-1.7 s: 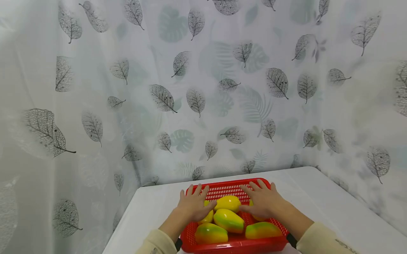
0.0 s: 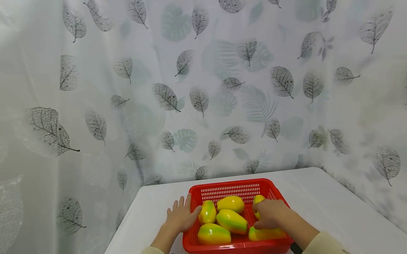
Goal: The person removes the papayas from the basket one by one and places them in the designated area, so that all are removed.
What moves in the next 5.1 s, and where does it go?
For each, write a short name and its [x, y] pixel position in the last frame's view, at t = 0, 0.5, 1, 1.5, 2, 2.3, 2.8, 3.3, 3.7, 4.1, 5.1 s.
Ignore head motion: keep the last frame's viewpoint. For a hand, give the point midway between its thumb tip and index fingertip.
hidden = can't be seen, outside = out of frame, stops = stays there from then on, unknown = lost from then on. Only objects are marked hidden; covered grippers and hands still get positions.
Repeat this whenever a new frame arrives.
yellow-green papaya: [266, 234] [266, 234] [267, 232] [265, 231] [266, 221] [266, 207] [273, 187] [290, 182] [298, 192] [302, 200] [305, 209]
right hand: [256, 224] [257, 230] [256, 231] [256, 229] [256, 216] [259, 202] [269, 181] [291, 175] [299, 183] [302, 191] [305, 202]

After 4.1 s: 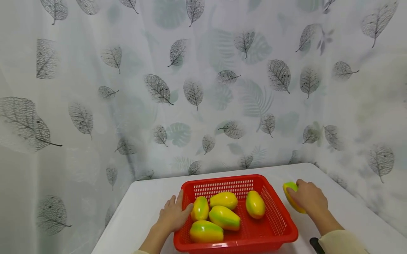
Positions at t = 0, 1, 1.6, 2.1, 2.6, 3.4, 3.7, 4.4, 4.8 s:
yellow-green papaya: [296, 198] [298, 207] [293, 206] stops
right hand: [296, 188] [299, 199] [295, 193] [278, 177] [267, 178] [251, 179] [247, 184] [244, 198] [245, 204]

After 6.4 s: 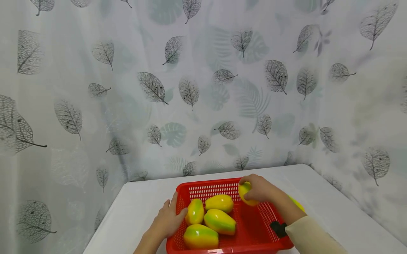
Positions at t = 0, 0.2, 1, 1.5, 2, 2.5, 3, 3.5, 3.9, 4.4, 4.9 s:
yellow-green papaya: [249, 193] [251, 189] [266, 174] [288, 177] [304, 185] [311, 195] [313, 202] [314, 209] stops
right hand: [244, 193] [247, 188] [264, 174] [286, 176] [301, 183] [306, 192] [307, 199] [307, 205] [307, 206] [306, 207] [306, 203]

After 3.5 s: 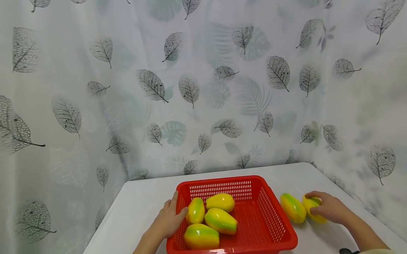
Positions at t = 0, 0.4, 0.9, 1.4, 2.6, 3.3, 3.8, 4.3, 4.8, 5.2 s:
yellow-green papaya: [316, 209] [317, 210] [316, 211] [317, 211] [324, 212] stops
right hand: [309, 205] [309, 206] [308, 206] [308, 202] [266, 186] [248, 192] [239, 200] [230, 212] [225, 214] [222, 215]

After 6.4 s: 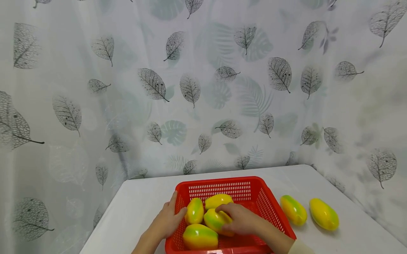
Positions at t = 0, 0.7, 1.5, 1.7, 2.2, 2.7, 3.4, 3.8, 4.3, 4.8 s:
yellow-green papaya: [220, 222] [219, 225] [219, 225] [219, 225] [224, 224] [232, 217] [241, 205] [246, 202] [255, 196] [267, 193]
right hand: [220, 222] [220, 226] [219, 226] [220, 226] [225, 224] [234, 215] [244, 204] [248, 201] [257, 195] [270, 190]

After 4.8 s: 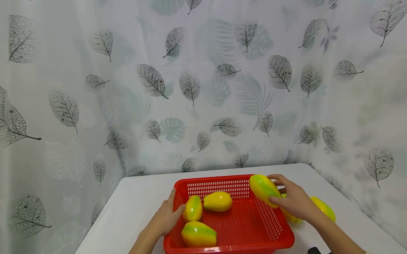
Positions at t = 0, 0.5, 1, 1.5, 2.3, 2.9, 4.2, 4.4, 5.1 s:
yellow-green papaya: [265, 191] [278, 186] [295, 185] [312, 188] [336, 197] [341, 206] [343, 218] stops
right hand: [269, 188] [281, 184] [299, 181] [317, 183] [345, 198] [351, 210] [354, 219] [354, 220] [351, 216]

